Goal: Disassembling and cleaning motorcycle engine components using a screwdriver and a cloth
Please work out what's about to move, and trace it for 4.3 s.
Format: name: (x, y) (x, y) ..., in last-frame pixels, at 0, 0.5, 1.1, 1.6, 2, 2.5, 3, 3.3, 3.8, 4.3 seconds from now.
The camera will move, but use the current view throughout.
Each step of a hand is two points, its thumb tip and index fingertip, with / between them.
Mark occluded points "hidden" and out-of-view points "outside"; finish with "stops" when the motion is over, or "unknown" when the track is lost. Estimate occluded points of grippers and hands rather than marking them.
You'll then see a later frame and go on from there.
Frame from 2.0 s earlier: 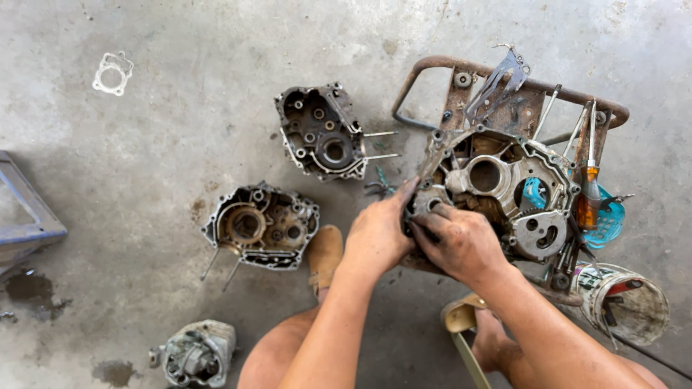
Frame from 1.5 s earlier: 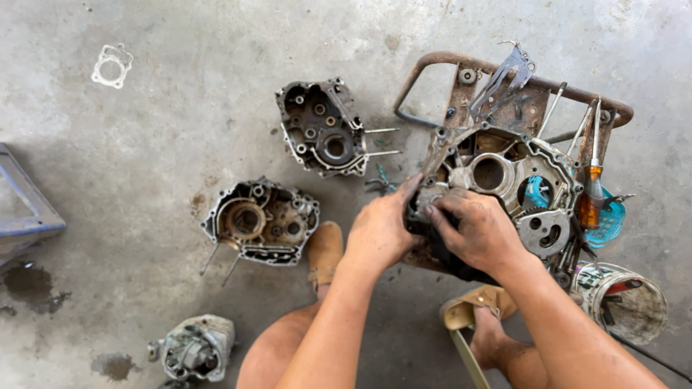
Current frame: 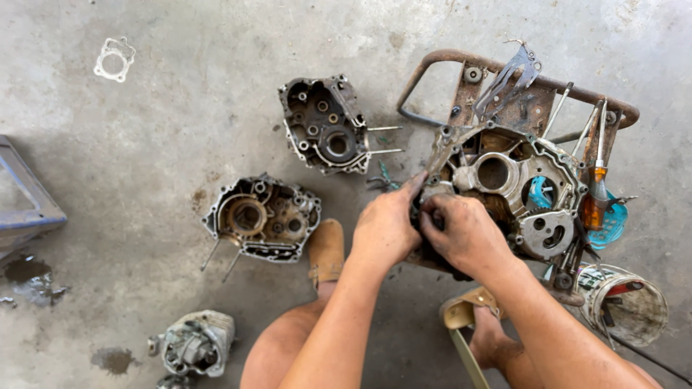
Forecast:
black cleaning cloth: (437, 244) (448, 256) (437, 244) (437, 244) (434, 241) (462, 258) (445, 258) stops
left hand: (421, 221)/(424, 180) (423, 227)/(423, 181) (421, 225)/(424, 179) (419, 225)/(425, 178) (418, 222)/(421, 178) (428, 233)/(424, 179) (413, 218)/(421, 180) stops
right hand: (424, 220)/(426, 214) (426, 229)/(426, 218) (424, 225)/(424, 216) (425, 225)/(423, 217) (421, 225)/(420, 217) (439, 220)/(436, 211) (429, 227)/(431, 222) (427, 221)/(431, 219) stops

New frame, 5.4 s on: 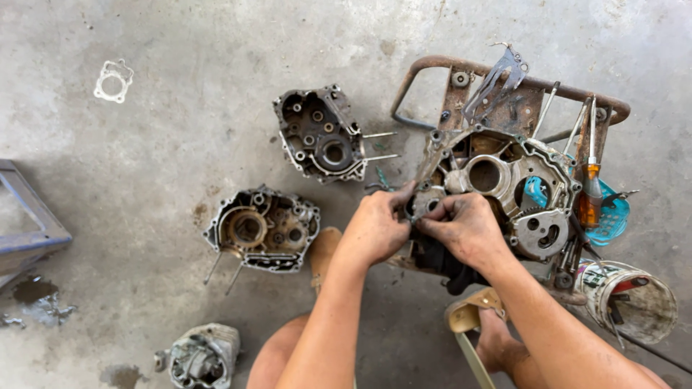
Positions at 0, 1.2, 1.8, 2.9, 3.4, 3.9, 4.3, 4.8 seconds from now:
black cleaning cloth: (446, 265) (435, 260) (437, 262) (479, 240) (466, 255) (448, 233) (462, 205) (456, 210)
left hand: (406, 221)/(422, 187) (411, 221)/(424, 188) (410, 222)/(421, 188) (405, 220)/(422, 189) (410, 196)/(414, 192) (403, 179)/(411, 173) (413, 183)/(414, 184) (400, 178)/(399, 182)
right hand: (424, 226)/(428, 223) (416, 225)/(420, 222) (418, 224)/(421, 219) (480, 181)/(468, 193) (450, 196)/(452, 215) (439, 259)/(439, 212) (450, 213)/(449, 186) (441, 210)/(433, 185)

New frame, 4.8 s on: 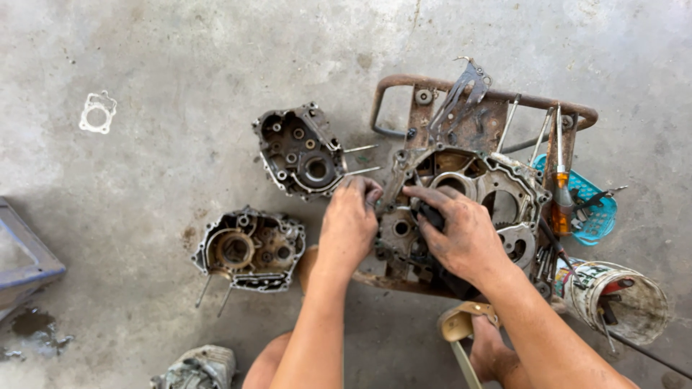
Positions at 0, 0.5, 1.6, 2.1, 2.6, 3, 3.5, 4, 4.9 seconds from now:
black cleaning cloth: (432, 221) (424, 232) (429, 266) (431, 273) (439, 268) (438, 269) (430, 265) (432, 267) (436, 269)
left hand: (376, 192)/(376, 196) (373, 194)/(373, 200) (385, 192)/(387, 196) (384, 189)/(387, 193) (378, 218)/(385, 214) (385, 213)/(386, 205) (382, 198)/(381, 196) (374, 189)/(374, 195) (378, 211)/(383, 207)
right hand: (419, 222)/(409, 197) (404, 222)/(399, 204) (406, 210)/(404, 205) (400, 215)/(407, 206) (406, 208)/(398, 197) (401, 213)/(394, 197) (401, 213)/(393, 195) (396, 217)/(393, 205) (399, 210)/(399, 202)

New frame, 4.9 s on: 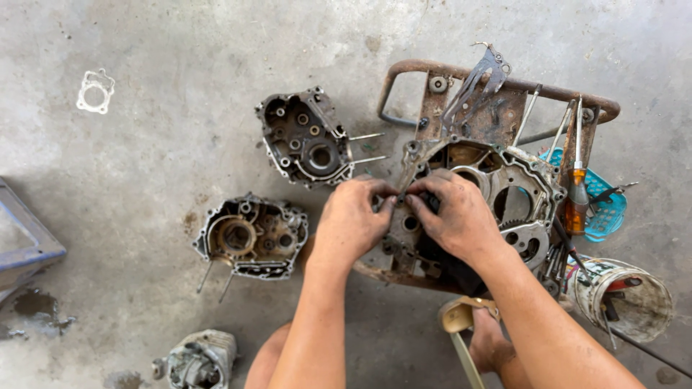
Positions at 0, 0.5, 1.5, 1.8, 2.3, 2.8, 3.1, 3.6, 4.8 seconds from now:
black cleaning cloth: (448, 263) (449, 264) (442, 260) (442, 261) (438, 261) (440, 262) (438, 260) (454, 259) (402, 188)
left hand: (391, 202)/(395, 197) (394, 203)/(393, 193) (380, 197)/(393, 186) (383, 194)/(388, 185) (388, 189)/(380, 188) (375, 191)/(375, 185) (387, 197)/(381, 193) (387, 197)/(396, 202) (363, 199)/(368, 187)
right hand: (411, 201)/(411, 193) (412, 200)/(410, 192) (411, 202)/(408, 191) (411, 201)/(407, 190) (409, 201)/(405, 192) (409, 203)/(406, 192) (407, 201)/(408, 192) (414, 201)/(414, 193) (402, 219)/(399, 185)

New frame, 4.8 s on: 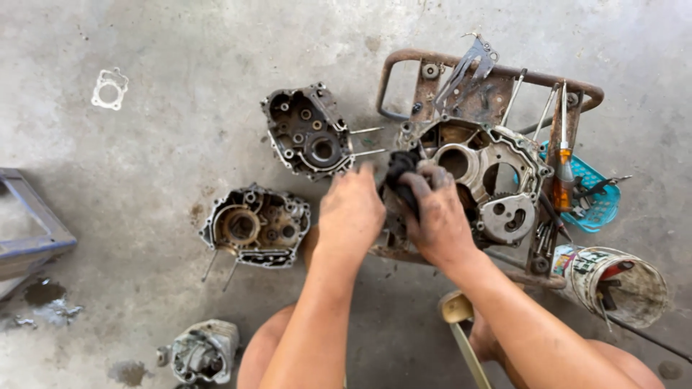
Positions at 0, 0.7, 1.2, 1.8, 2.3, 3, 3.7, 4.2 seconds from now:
black cleaning cloth: (403, 178) (428, 222) (440, 209) (447, 230) (444, 230) (485, 201) (506, 172) (460, 164)
large silver crankcase half with gear: (464, 186) (465, 182) (464, 183) (469, 196) (469, 196) (474, 200) (488, 182) (488, 182)
left hand: (366, 188)/(370, 178) (388, 209)/(382, 176) (417, 236)/(394, 164) (442, 217)/(399, 160) (436, 220)/(395, 161) (437, 195)/(397, 149) (457, 167)/(479, 140) (448, 183)/(455, 159)
right hand: (403, 208)/(400, 175) (421, 201)/(427, 183) (458, 185)/(456, 167) (450, 186)/(449, 173) (446, 186)/(450, 175) (514, 161)/(518, 147) (563, 128)/(534, 131) (460, 187)/(458, 114)

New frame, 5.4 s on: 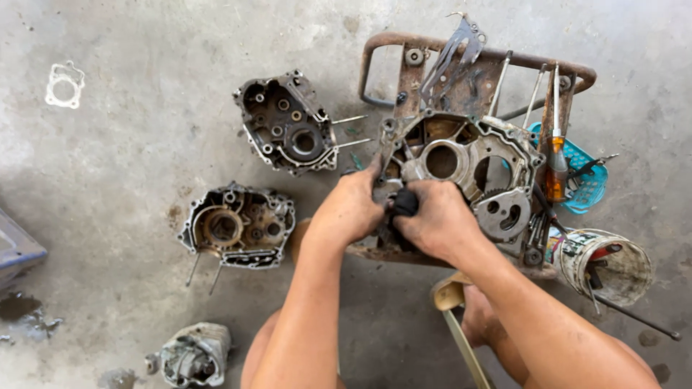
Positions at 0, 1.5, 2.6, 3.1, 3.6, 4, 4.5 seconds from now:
black cleaning cloth: (403, 205) (397, 221) (415, 188) (385, 204) (420, 201) (462, 182) (417, 211)
left hand: (391, 202)/(381, 160) (384, 201)/(378, 165) (365, 187)/(368, 175) (365, 179)/(369, 173) (370, 215)/(367, 185) (371, 199)/(359, 166) (390, 208)/(373, 161)
right hand: (401, 222)/(402, 213) (399, 238)/(404, 223) (410, 195)/(418, 187) (386, 222)/(394, 212) (420, 214)/(418, 193) (458, 178)/(460, 165) (412, 221)/(419, 209)

